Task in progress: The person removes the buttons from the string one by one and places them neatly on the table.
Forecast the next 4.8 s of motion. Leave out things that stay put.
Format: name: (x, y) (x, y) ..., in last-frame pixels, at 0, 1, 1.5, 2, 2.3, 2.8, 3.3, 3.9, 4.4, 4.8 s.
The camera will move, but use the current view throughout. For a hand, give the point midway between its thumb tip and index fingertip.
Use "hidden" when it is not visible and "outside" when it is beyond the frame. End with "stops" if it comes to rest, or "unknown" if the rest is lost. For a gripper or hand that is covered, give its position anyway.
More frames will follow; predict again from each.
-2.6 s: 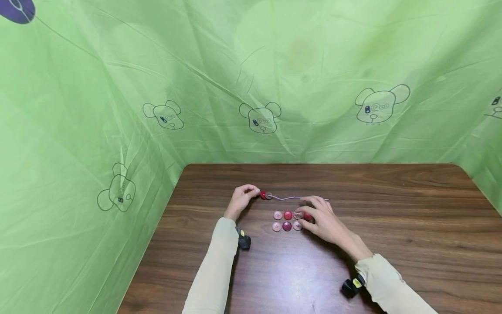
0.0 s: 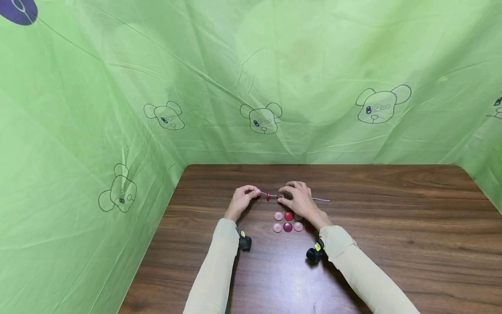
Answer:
gray button: (280, 197) (295, 195) (301, 196) (307, 195) (311, 195) (316, 195) (321, 194) (329, 194) (335, 195) (339, 194)
thin pale purple string: (275, 196) (289, 194) (293, 195) (296, 194) stops
right hand: (278, 196) (294, 196) (301, 196) (306, 196) (311, 196) (317, 195) (322, 194) (330, 195) (336, 195) (340, 196)

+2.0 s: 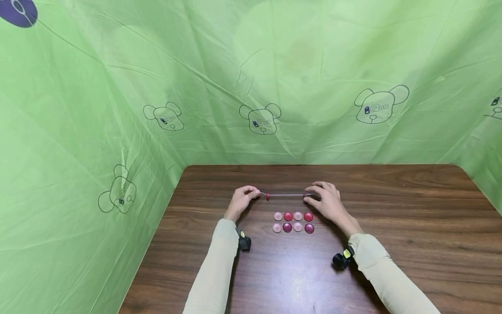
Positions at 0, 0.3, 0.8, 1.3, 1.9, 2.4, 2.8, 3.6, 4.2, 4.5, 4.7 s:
gray button: (306, 195) (311, 195) (316, 195) (321, 194) (328, 194) (334, 195) (338, 194) (344, 195) (322, 213) (320, 216) (319, 216)
right hand: (305, 196) (311, 196) (316, 195) (322, 194) (329, 195) (335, 195) (339, 195) (344, 196) (321, 215) (320, 218) (319, 219)

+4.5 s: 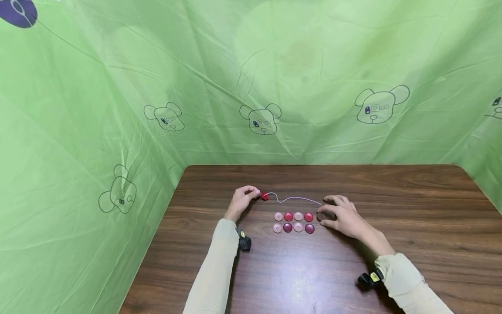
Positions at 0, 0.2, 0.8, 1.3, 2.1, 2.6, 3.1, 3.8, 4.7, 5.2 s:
red button: (264, 196) (264, 196) (264, 196) (264, 196) (264, 196) (265, 196) (274, 194) (284, 193) (300, 190) (308, 190)
thin pale purple string: (290, 198) (290, 197) (290, 198) (288, 198) (305, 199) (304, 199) (268, 193) (276, 193) (290, 191) (295, 190)
right hand: (320, 218) (319, 219) (307, 206) (285, 200) (263, 197) (263, 198) (271, 196) (282, 194) (298, 192) (307, 191)

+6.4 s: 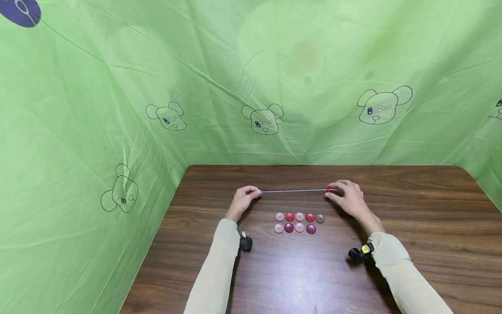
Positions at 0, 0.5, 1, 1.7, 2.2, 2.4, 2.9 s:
red button: (329, 189) (336, 189) (341, 189) (344, 189) (339, 197) (332, 216) (324, 228)
right hand: (329, 192) (335, 192) (339, 191) (343, 192) (338, 200) (330, 219) (325, 230)

